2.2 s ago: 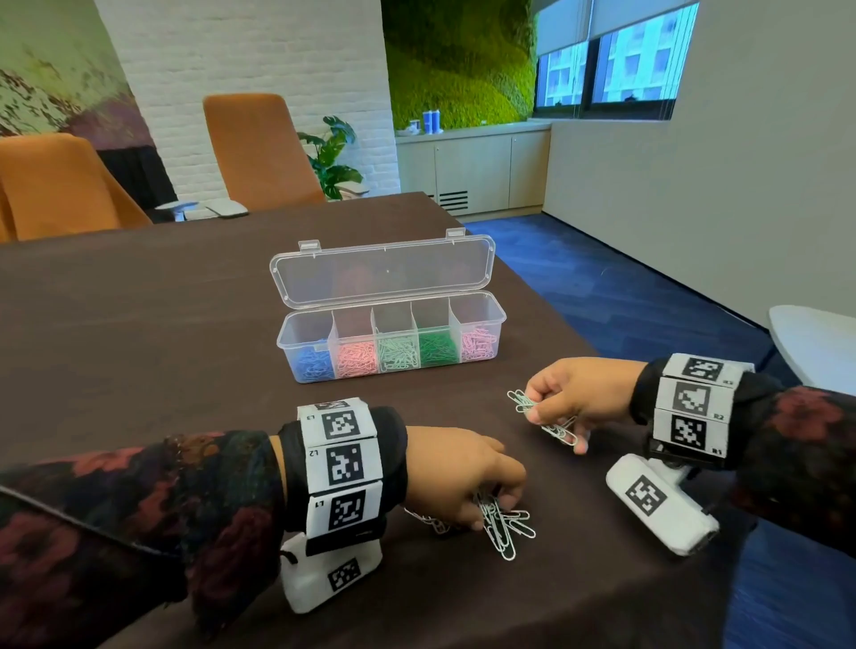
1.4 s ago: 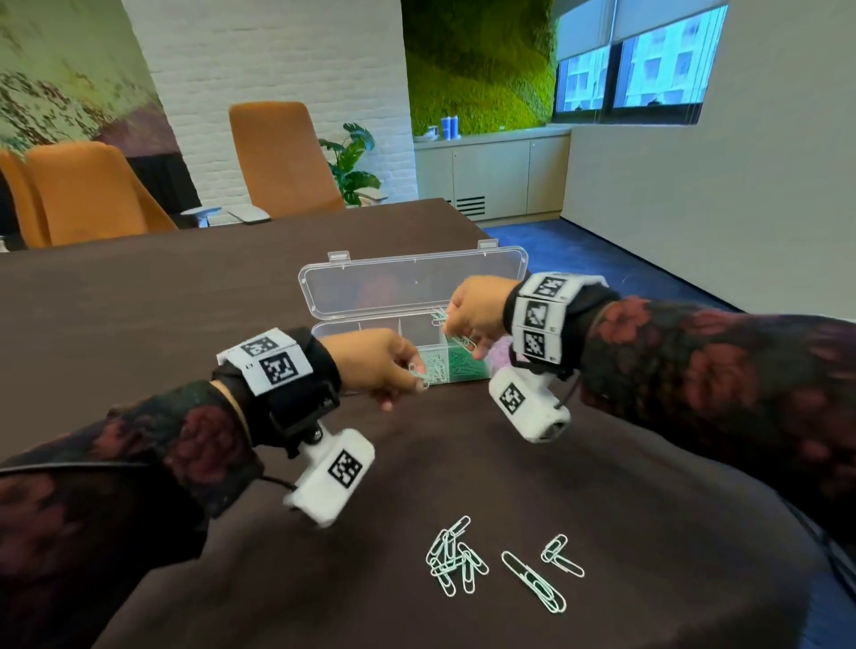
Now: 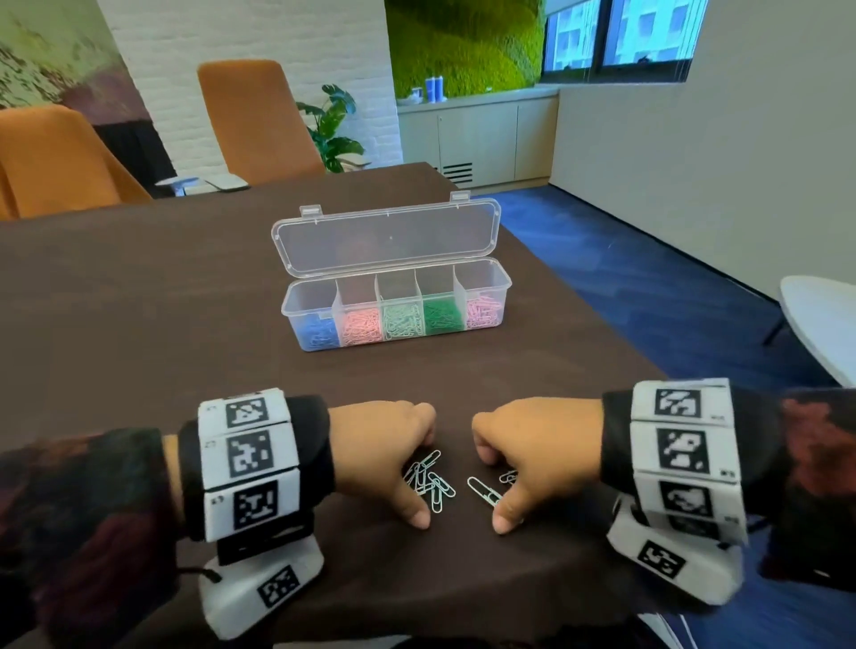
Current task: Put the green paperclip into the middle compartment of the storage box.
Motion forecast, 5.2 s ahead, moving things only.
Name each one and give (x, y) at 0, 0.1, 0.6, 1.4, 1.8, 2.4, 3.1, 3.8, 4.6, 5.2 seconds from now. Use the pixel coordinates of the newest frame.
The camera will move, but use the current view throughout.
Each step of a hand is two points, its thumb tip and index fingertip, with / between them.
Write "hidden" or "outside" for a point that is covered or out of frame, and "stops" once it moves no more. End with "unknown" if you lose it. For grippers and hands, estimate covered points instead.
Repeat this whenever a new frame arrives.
bunch of pale green paperclips: (428, 480) (438, 481) (453, 492) (449, 461) (394, 464) (394, 471) (388, 368) (384, 287) hidden hidden
bunch of pale green paperclips: (490, 490) (482, 492) (515, 452) (545, 439) (503, 445) (446, 461) (448, 417) (404, 256) hidden hidden
pair of pale green paperclips: hidden hidden hidden hidden hidden hidden hidden (360, 500) (373, 494) (392, 490)
left hand: (429, 520)/(430, 441) (440, 503)/(437, 444) (436, 464)/(449, 465) (443, 461)/(444, 460) (392, 467)/(404, 440) (394, 466)/(383, 460) (412, 466)/(404, 458) (387, 265)/(379, 280) (365, 498)/(350, 482) (377, 476)/(365, 475)
right hand: (493, 526)/(491, 462) (489, 501)/(492, 463) (516, 447)/(519, 443) (550, 447)/(550, 445) (500, 446)/(504, 450) (449, 467)/(443, 457) (460, 421)/(458, 419) (430, 266)/(424, 263) (444, 489)/(434, 481) (420, 496)/(425, 492)

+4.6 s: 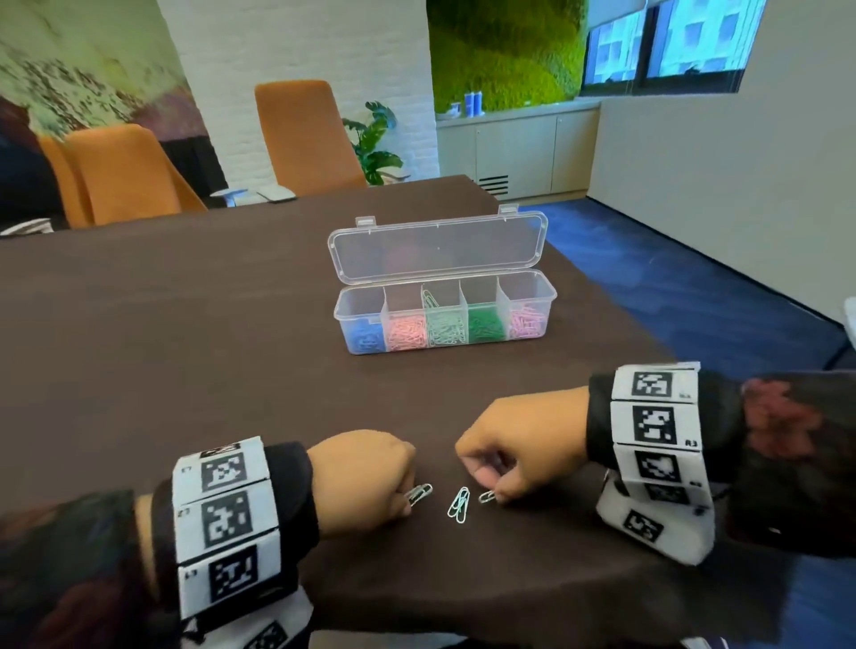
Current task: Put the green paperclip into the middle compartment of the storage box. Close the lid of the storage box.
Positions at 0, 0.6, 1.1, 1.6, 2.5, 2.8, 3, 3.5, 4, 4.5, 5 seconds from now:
pair of pale green paperclips: (417, 494) (436, 491) (446, 356) hidden hidden hidden hidden hidden hidden hidden hidden
small bunch of pale green paperclips: (460, 504) (462, 507) (507, 390) hidden hidden hidden hidden hidden hidden hidden hidden
left hand: (412, 497)/(397, 480) (423, 476)/(411, 475) (431, 343)/(423, 349) (401, 270)/(395, 277) (376, 299)/(387, 297) (378, 316)/(390, 302) (379, 313)/(395, 293) (379, 330)/(408, 262) (383, 330)/(398, 268) (383, 334)/(399, 274) (389, 343)/(398, 273)
right hand: (490, 493)/(481, 484) (466, 498)/(472, 494) (517, 384)/(526, 383) (454, 278)/(466, 287) (509, 304)/(495, 287) (509, 305)/(496, 288) (508, 309)/(497, 292) (510, 302)/(496, 291) (514, 308)/(497, 290) (513, 325)/(467, 265) (498, 331)/(470, 261)

